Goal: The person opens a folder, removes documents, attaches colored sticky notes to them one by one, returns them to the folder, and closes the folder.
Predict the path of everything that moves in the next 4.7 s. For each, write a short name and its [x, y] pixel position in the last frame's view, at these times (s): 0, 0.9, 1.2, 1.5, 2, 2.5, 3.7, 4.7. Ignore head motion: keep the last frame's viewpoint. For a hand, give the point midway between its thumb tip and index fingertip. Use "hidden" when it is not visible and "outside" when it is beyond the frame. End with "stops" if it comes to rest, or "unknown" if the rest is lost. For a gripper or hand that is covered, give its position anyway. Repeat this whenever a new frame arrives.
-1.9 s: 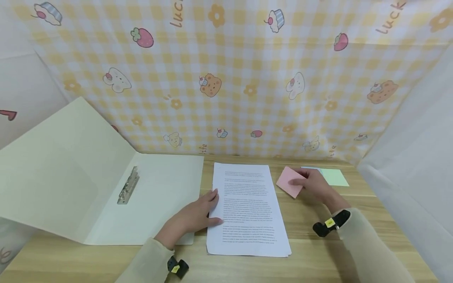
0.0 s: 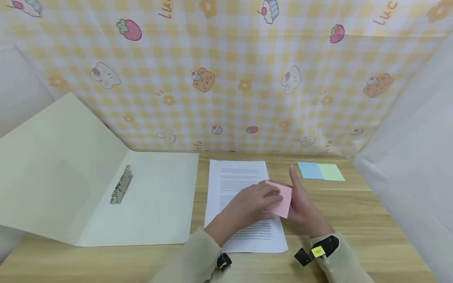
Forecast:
pink sticky note pad: [279, 199] [281, 199] [278, 200] [278, 199] [278, 201] [279, 206] [307, 209] [308, 213]
single pink sticky note: hidden hidden [279, 188] [278, 188] [277, 189] [269, 189] [238, 175] [232, 179]
left hand: [277, 209] [274, 196] [272, 193] [272, 193] [269, 190] [262, 186] [233, 176] [227, 182]
right hand: [273, 174] [277, 180] [272, 193] [272, 196] [276, 197] [277, 201] [307, 205] [311, 214]

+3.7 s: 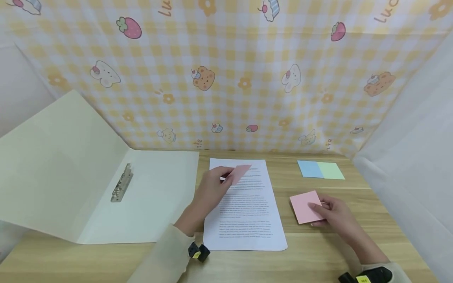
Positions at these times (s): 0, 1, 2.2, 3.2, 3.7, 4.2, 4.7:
single pink sticky note: [239, 174] [232, 177] [236, 178] [240, 190] [236, 191] [230, 194] [229, 196]
left hand: [233, 174] [227, 180] [229, 184] [228, 185] [221, 185] [216, 186] [216, 188]
right hand: [307, 203] [311, 213] [270, 189] [245, 181] [241, 183] [236, 188] [234, 190]

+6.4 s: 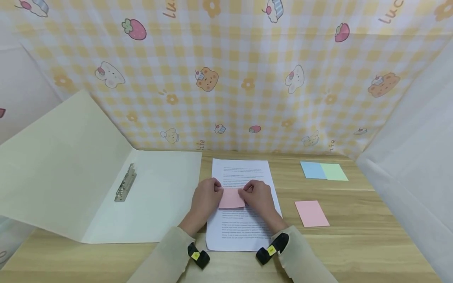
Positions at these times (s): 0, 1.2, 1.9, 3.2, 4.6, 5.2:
right hand: [239, 193] [237, 193] [223, 198] [242, 203] [303, 175] [306, 174]

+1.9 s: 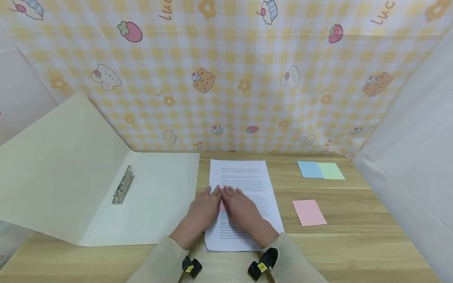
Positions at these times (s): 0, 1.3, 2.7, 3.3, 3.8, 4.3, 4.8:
single pink sticky note: [222, 202] [233, 201] [229, 200] stops
right hand: [220, 199] [240, 203] [300, 175] [303, 173] [305, 176] [305, 177] [307, 170]

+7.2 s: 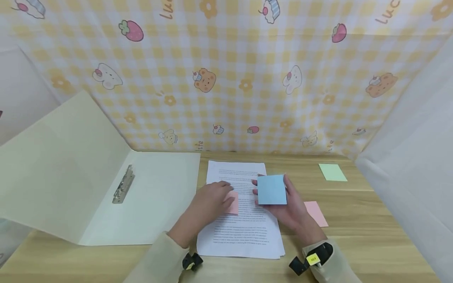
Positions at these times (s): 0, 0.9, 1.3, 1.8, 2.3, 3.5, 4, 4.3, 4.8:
blue sticky note pad: [272, 189] [270, 192] [270, 196] [270, 200] [273, 205] [283, 216] [314, 210] [331, 203] [340, 208]
single blue sticky note: hidden hidden [272, 186] [271, 187] [264, 189] [264, 192] [248, 180] [247, 180] [248, 184]
left hand: [231, 196] [268, 197] [265, 195] [263, 192] [260, 189] [254, 185] [243, 177] stops
right hand: [270, 175] [269, 177] [268, 178] [261, 193] [266, 201] [280, 220] [313, 210] [331, 203] [342, 206]

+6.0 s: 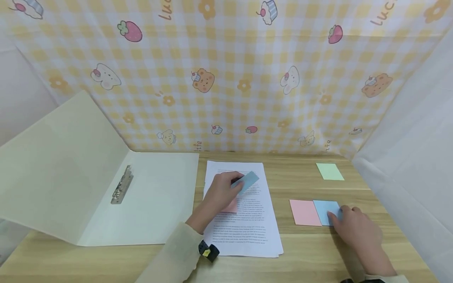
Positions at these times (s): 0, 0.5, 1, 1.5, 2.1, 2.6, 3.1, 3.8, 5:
single blue sticky note: [246, 183] [249, 183] [260, 187] [259, 191] [254, 192] stops
left hand: [243, 181] [247, 184] [253, 190] [254, 190] [240, 186] [237, 183] [238, 182] [239, 182] [239, 190]
right hand: [335, 211] [296, 194] [261, 184] [260, 181] [257, 180] [255, 182] stops

